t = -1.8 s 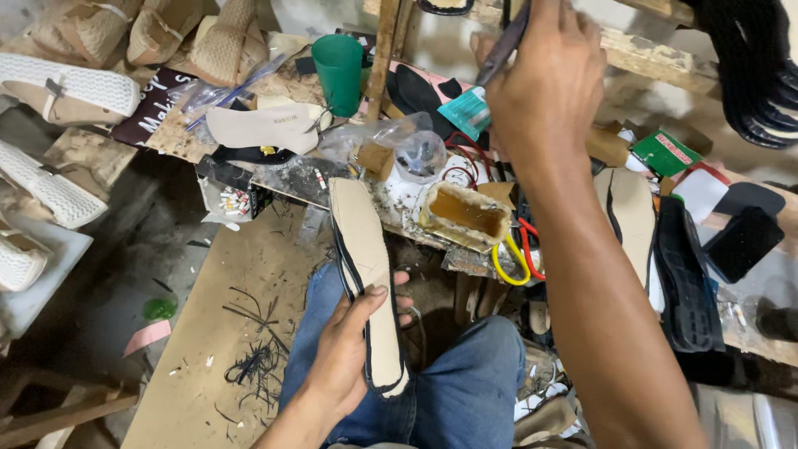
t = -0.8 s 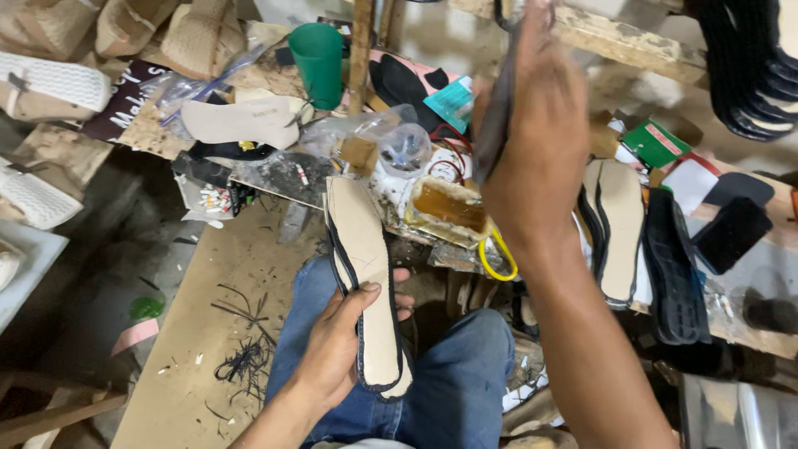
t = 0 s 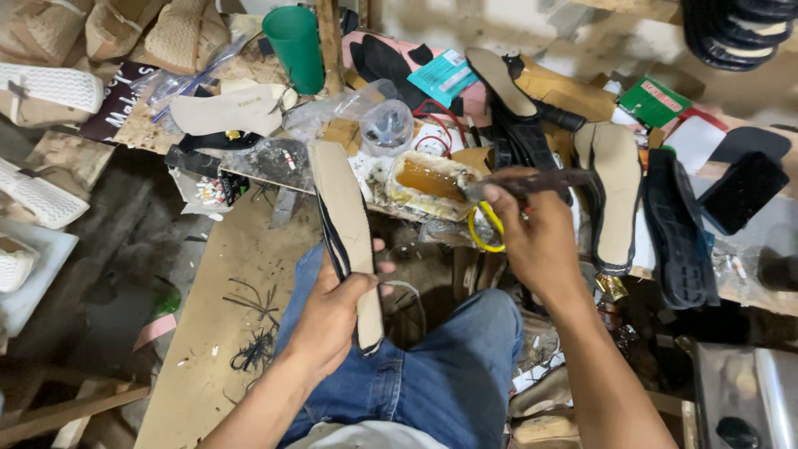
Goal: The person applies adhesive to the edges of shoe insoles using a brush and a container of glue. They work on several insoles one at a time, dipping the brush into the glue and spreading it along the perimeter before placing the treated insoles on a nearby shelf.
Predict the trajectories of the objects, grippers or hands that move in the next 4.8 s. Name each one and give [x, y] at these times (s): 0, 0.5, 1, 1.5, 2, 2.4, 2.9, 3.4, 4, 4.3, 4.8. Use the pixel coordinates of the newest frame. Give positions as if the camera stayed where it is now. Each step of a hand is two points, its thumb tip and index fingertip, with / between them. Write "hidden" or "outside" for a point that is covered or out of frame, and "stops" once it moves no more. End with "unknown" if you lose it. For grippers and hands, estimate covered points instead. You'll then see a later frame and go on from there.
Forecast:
dark-handled glue brush: [530, 183] [484, 149] [521, 183] [455, 259] [474, 239] [476, 241] [444, 259] [508, 157] [442, 266] [475, 230] [464, 286]
beige insole with black edging: [349, 237] [348, 278] [374, 278] [378, 278] [391, 285] [391, 292] [376, 280] [366, 276] [387, 259] [401, 268] [388, 256]
beige insole with black edging: hidden hidden [347, 264] [355, 256] [373, 265] [368, 275] [351, 257] [338, 257] [356, 248] [377, 254] [354, 246]
left hand: [365, 263]/[371, 242] [346, 261]/[367, 241] [362, 270]/[383, 244] [372, 276]/[387, 238] [385, 292]/[398, 250] [372, 302]/[393, 252] [359, 273]/[377, 237] [353, 271]/[364, 246] [372, 284]/[380, 232] [389, 296]/[400, 244] [371, 266]/[384, 238]
right hand: [488, 193]/[490, 182] [455, 175]/[476, 173] [498, 190]/[497, 201] [430, 253]/[429, 231] [439, 239]/[434, 220] [456, 245]/[437, 225] [437, 262]/[421, 245] [476, 174]/[490, 185] [427, 267]/[420, 241] [438, 231]/[435, 211] [430, 303]/[420, 284]

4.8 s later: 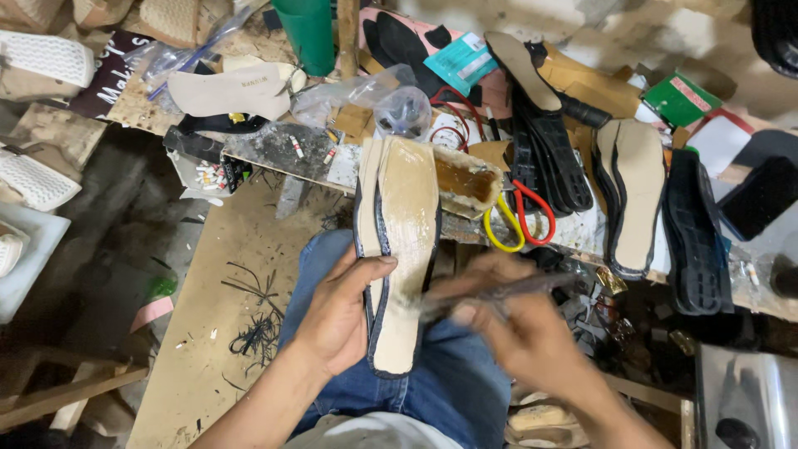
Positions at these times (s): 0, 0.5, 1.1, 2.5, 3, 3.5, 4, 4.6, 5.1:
dark-handled glue brush: [489, 293] [481, 320] [434, 388] [447, 380] [510, 214] [458, 372] [453, 279] outside [490, 160]
beige insole with black edging: [405, 256] [386, 248] [374, 244] [350, 241] [415, 267] [338, 227] [356, 191] outside outside
beige insole with black edging: [369, 243] [350, 233] [336, 235] [308, 235] [384, 263] [300, 225] [316, 210] [342, 262] [358, 288]
left hand: [388, 266]/[400, 235] [370, 259]/[383, 233] [364, 250]/[375, 230] [342, 259]/[350, 232] [401, 293]/[409, 256] [325, 231]/[339, 213] [338, 215]/[354, 176] [323, 254]/[350, 221] [349, 266]/[367, 243]
right hand: [452, 309]/[442, 289] [441, 327]/[427, 301] [432, 386]/[401, 348] [437, 374]/[417, 356] [478, 235]/[470, 194] [457, 371]/[429, 342] [418, 308]/[480, 237] outside [471, 184]/[495, 184]

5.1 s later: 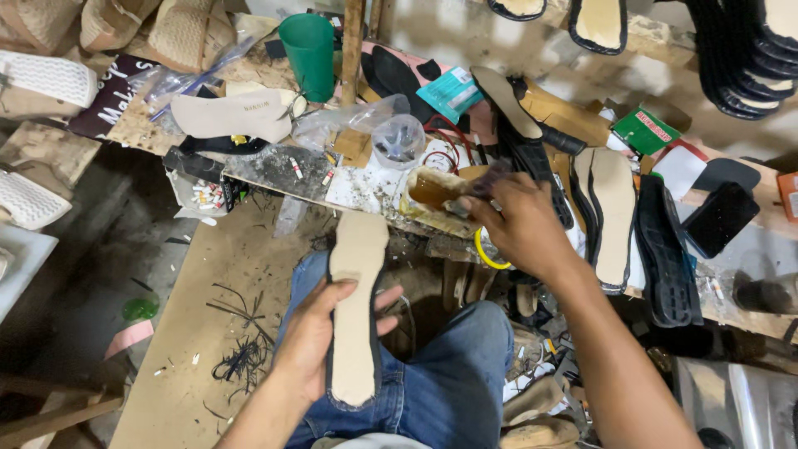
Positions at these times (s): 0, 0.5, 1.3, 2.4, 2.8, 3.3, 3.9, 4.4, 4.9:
dark-handled glue brush: [480, 185] [506, 167] [507, 261] [466, 300] [464, 283] [457, 273] [494, 195] [479, 186] [487, 256]
beige insole with black edging: [355, 307] [358, 298] [385, 291] [380, 307] [385, 310] [395, 328] [359, 281] [372, 272] [389, 255]
left hand: [347, 284]/[364, 262] [358, 300]/[364, 249] [383, 311]/[392, 237] [359, 299]/[387, 246] [366, 301]/[389, 254] [362, 283]/[401, 255] [342, 271]/[353, 239] [357, 291]/[352, 243] [385, 301]/[373, 231]
right hand: [463, 207]/[485, 207] [482, 188]/[491, 186] [474, 259]/[474, 241] [459, 293]/[445, 264] [440, 289]/[434, 262] [440, 281]/[431, 255] [474, 214]/[472, 203] [468, 203]/[477, 199] [469, 266]/[455, 249]

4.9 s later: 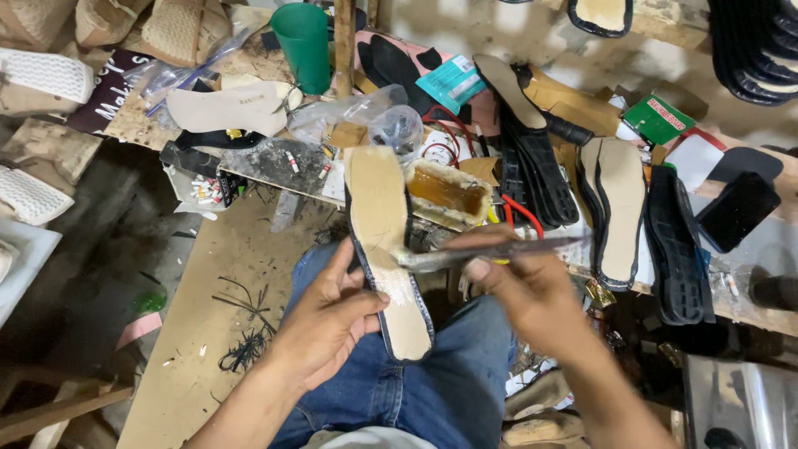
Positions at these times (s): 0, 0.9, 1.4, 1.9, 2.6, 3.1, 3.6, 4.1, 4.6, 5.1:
dark-handled glue brush: [486, 253] [471, 334] [459, 315] [484, 314] [458, 286] [568, 305] [645, 249] [732, 45] [732, 218] [731, 356]
beige insole with black edging: [387, 252] [368, 235] [334, 220] [333, 209] [394, 258] [383, 223] [363, 250] [449, 207] hidden hidden
stack of black-edged insoles: [756, 47] [756, 47] [756, 47] [756, 47] [756, 47] [756, 47] [756, 47] [771, 34] outside [723, 255]
left hand: [381, 300]/[371, 227] [371, 289]/[365, 227] [352, 278]/[341, 219] [359, 283]/[346, 221] [381, 315]/[382, 259] [375, 290]/[371, 243] [360, 281]/[362, 239] [442, 251]/[438, 191] unknown
right hand: [468, 265]/[453, 246] [454, 345]/[433, 327] [454, 321]/[428, 291] [448, 327]/[441, 301] [459, 305]/[434, 268] [505, 294]/[499, 263] [597, 203]/[636, 170] [739, 99]/outside outside [681, 340]/[796, 328]

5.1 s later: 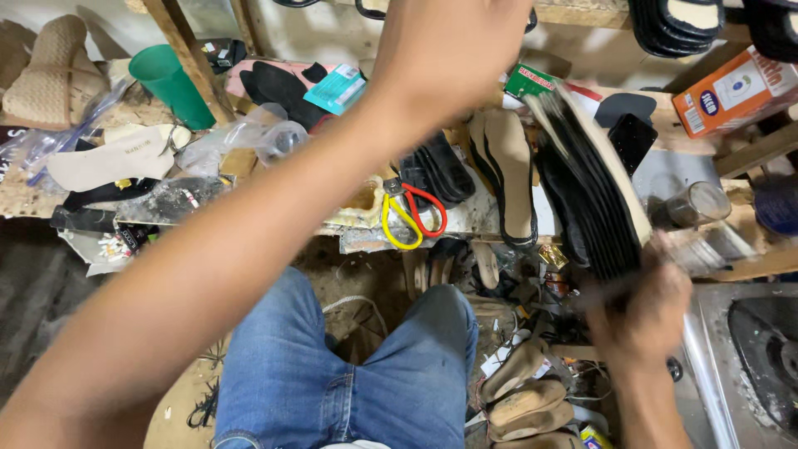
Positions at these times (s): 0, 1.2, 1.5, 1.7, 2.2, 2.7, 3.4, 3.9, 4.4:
dark-handled glue brush: [630, 284] [542, 225] [408, 194] [377, 199] [382, 161] [393, 224] [384, 235] [397, 241] [368, 263]
stack of black-edged insoles: [596, 193] [556, 170] stops
beige insole with black edging: hidden [394, 166] [365, 281] [296, 310] [283, 338] [298, 323] [297, 331] [295, 330] [295, 324]
right hand: [593, 281]/[665, 244] [511, 220]/[525, 187] [373, 242]/[407, 172] [353, 221]/[357, 181] [364, 181]/[380, 180] [380, 232]/[374, 225] [358, 248]/[350, 232] [380, 263]/[360, 246] [352, 275]/[341, 258]

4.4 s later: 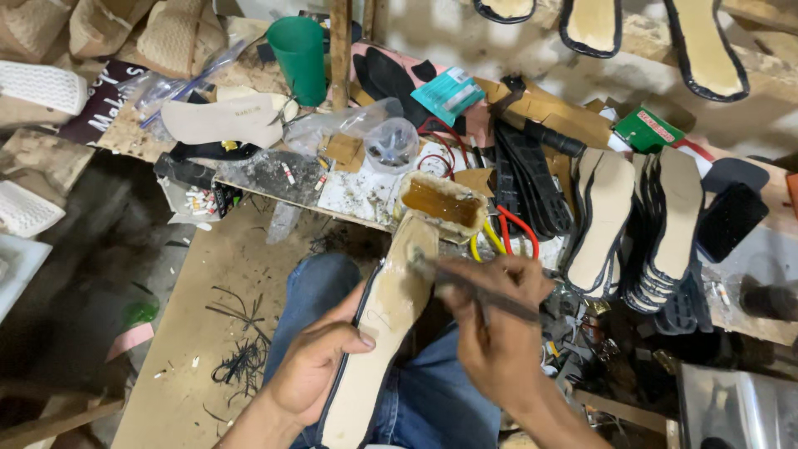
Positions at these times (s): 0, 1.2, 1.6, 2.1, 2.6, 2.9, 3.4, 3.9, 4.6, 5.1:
dark-handled glue brush: [474, 287] [485, 253] [481, 193] [525, 202] [467, 259] [504, 211] [472, 245] [466, 285] [477, 268] [437, 338]
beige insole with black edging: [380, 327] [372, 317] [365, 303] [390, 248] [411, 232] [422, 240] [417, 223] [409, 195] [404, 203] [390, 211]
left hand: [360, 342]/[394, 278] [345, 299]/[379, 258] [333, 274]/[363, 252] [351, 218]/[399, 212] [361, 188]/[423, 181] [368, 197]/[439, 193] [374, 189]/[428, 171] [383, 185]/[409, 153] [374, 205]/[395, 159] [366, 206]/[390, 166]
right hand: [453, 294]/[447, 275] [475, 249]/[470, 228] [466, 204]/[478, 203] [504, 209]/[512, 225] [459, 259]/[447, 231] [482, 227]/[470, 205] [455, 260]/[439, 244] [449, 297]/[431, 273] [468, 282]/[458, 265] [425, 328]/[409, 297]

